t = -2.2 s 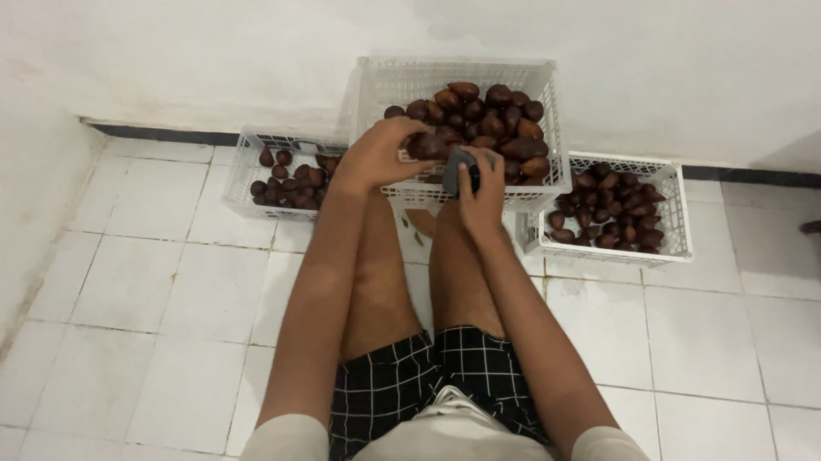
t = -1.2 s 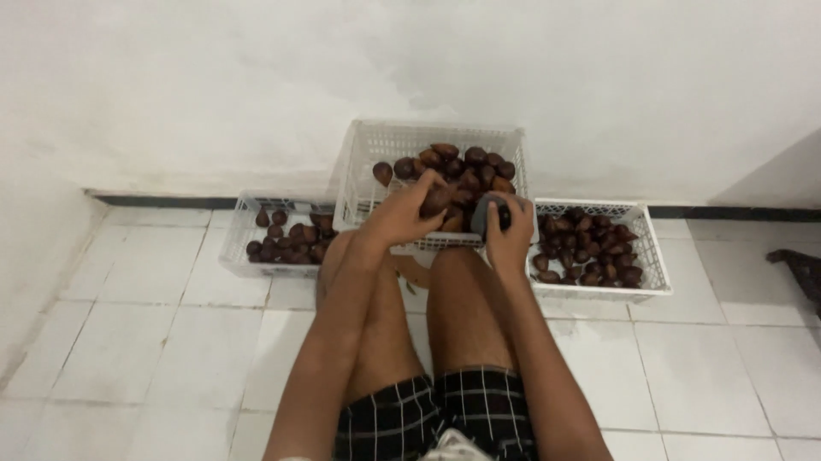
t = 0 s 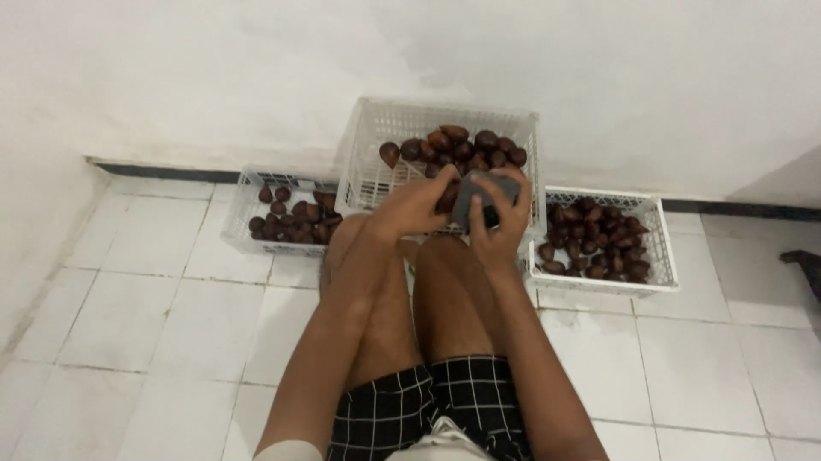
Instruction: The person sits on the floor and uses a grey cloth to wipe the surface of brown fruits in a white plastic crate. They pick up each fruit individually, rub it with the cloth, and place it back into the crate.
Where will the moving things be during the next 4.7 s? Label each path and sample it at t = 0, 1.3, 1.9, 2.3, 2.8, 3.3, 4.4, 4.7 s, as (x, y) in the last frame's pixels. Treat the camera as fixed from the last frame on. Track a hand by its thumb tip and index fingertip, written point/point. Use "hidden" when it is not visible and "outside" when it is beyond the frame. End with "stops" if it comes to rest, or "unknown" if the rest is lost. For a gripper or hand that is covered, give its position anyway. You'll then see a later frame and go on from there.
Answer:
brown salak fruit: (448, 197) (441, 193) (444, 194) (451, 182) (446, 183) (437, 179) (430, 167) (443, 190)
left hand: (453, 218)/(455, 176) (450, 213)/(450, 185) (450, 214)/(451, 191) (459, 198)/(464, 168) (442, 169)/(444, 171) (424, 158)/(438, 162) (443, 158)/(431, 148) (441, 167)/(452, 184)
right hand: (483, 188)/(477, 172) (480, 188)/(472, 172) (485, 195)/(476, 180) (504, 191)/(498, 181) (487, 187)/(481, 172) (484, 197)/(482, 188) (499, 195)/(497, 179) (461, 203)/(467, 187)

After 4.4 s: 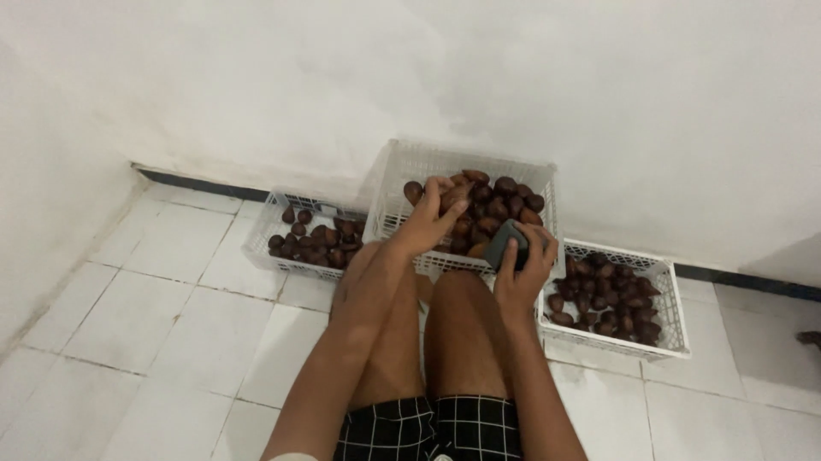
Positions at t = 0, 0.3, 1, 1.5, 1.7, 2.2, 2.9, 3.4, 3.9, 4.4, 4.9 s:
grey cloth: (508, 245) (498, 236) (485, 235) (505, 229) (511, 235) (511, 249) (496, 254) (497, 249) (466, 235) stops
brown salak fruit: (453, 201) (463, 224) (457, 228) (462, 226) (460, 218) (453, 200) (457, 223) (452, 217) (366, 187) (312, 258) hidden
left hand: (466, 194)/(455, 184) (463, 202)/(471, 220) (469, 199)/(477, 216) (461, 191)/(472, 231) (459, 191)/(469, 227) (452, 188)/(449, 192) (461, 233)/(472, 208) (456, 232)/(458, 199) (379, 199)/(369, 178) (318, 253)/(316, 257) (345, 264)/(332, 265)
right hand: (515, 234)/(514, 220) (478, 239)/(485, 224) (464, 233)/(476, 213) (510, 215)/(509, 207) (505, 230)/(507, 214) (513, 237)/(517, 232) (502, 234)/(502, 228) (498, 233)/(499, 226) (465, 223)/(468, 222) (468, 223)/(469, 219) (461, 216)/(464, 213)

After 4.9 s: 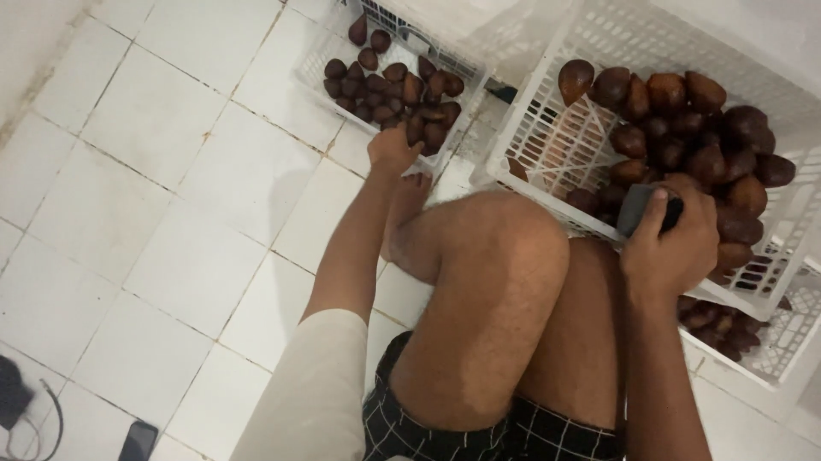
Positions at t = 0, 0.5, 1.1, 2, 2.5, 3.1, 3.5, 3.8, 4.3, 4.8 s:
grey cloth: (647, 210) (646, 206) (642, 207) (646, 202) (641, 203) (640, 269) (618, 267) (671, 273) outside (753, 297)
pointed reddish-brown salak fruit: (575, 79) (575, 79) (575, 79) (562, 103) (670, 186) (600, 174) (602, 181) (647, 197) (691, 206) (670, 223)
left hand: (421, 143)/(404, 136) (420, 145)/(403, 133) (590, 61)/(600, 43) (559, 123)/(572, 93) (700, 232)/(708, 164) (606, 200)/(598, 165) (614, 210)/(617, 171) (688, 204)/(654, 156) (726, 171)/(709, 215) (706, 191)/(682, 220)
right hand: (663, 190)/(662, 177) (662, 191)/(663, 179) (662, 193)/(661, 185) (668, 190)/(664, 184) (659, 191)/(660, 184) (666, 254)/(671, 231) (587, 287)/(635, 240) (659, 278)/(700, 242) outside (737, 282)/(790, 268)

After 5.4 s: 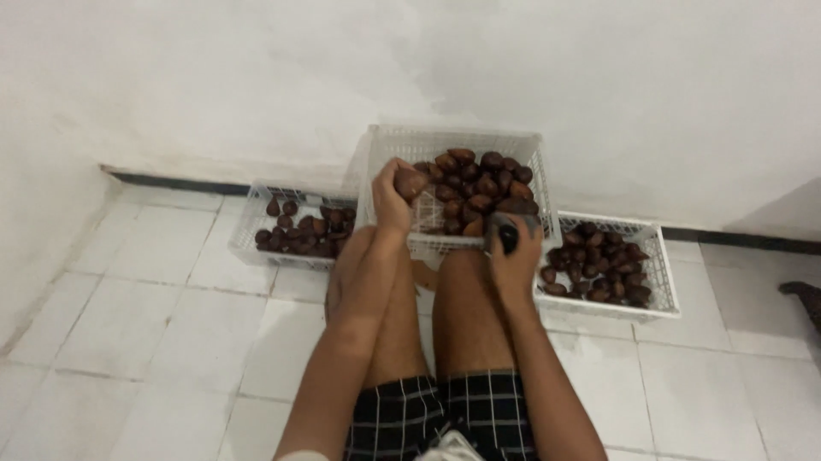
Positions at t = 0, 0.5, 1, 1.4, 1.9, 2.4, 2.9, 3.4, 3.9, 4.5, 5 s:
grey cloth: (507, 232) (455, 231) (463, 229) (509, 232) (492, 237) (495, 224) (500, 227) (523, 246) (494, 247) (497, 245) (499, 241)
pointed reddish-brown salak fruit: (409, 183) (391, 209) (419, 204) (461, 189) (465, 203) (452, 213) (460, 205) (495, 189) (467, 201) (471, 209) (480, 192)
left hand: (397, 165)/(418, 185) (369, 186)/(389, 203) (411, 188)/(418, 183) (452, 171)/(456, 170) (470, 212)/(469, 185) (447, 230)/(460, 202) (468, 228)/(457, 197) (484, 192)/(492, 166) (452, 172)/(478, 197) (467, 181)/(470, 181) (478, 176)/(483, 176)
right hand: (493, 231)/(507, 214) (443, 235)/(448, 217) (451, 232)/(454, 211) (498, 232)/(511, 216) (473, 237)/(481, 215) (479, 224)/(486, 204) (489, 226)/(495, 206) (500, 254)/(514, 227) (474, 252)/(488, 225) (483, 244)/(492, 222) (498, 232)/(505, 218)

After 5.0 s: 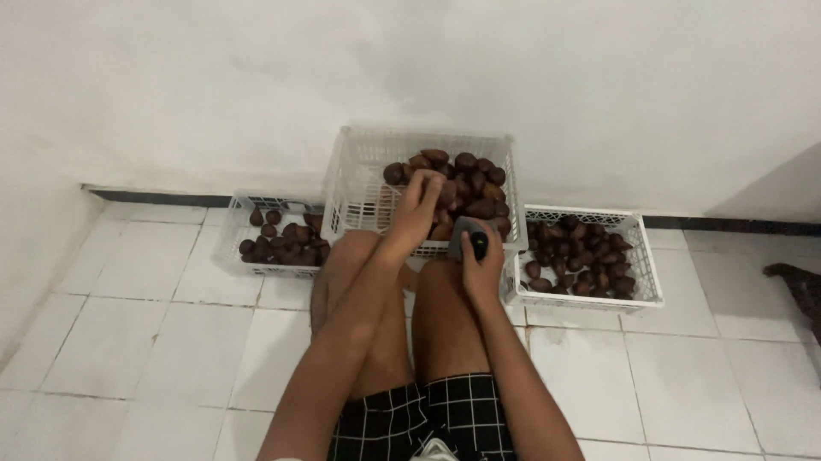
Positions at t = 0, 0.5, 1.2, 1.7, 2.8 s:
grey cloth: (470, 239) (492, 241) (488, 225) (435, 222) (435, 221)
pointed reddish-brown salak fruit: (444, 192) (456, 197) (451, 215) (418, 187) (358, 174)
left hand: (439, 177)/(448, 176) (473, 204)/(457, 187) (439, 185)/(457, 194) (406, 178)/(421, 176) (357, 187)/(357, 163)
right hand: (468, 230)/(475, 217) (482, 239)/(490, 221) (474, 218)/(483, 203) (422, 215)/(426, 196) (432, 214)/(439, 201)

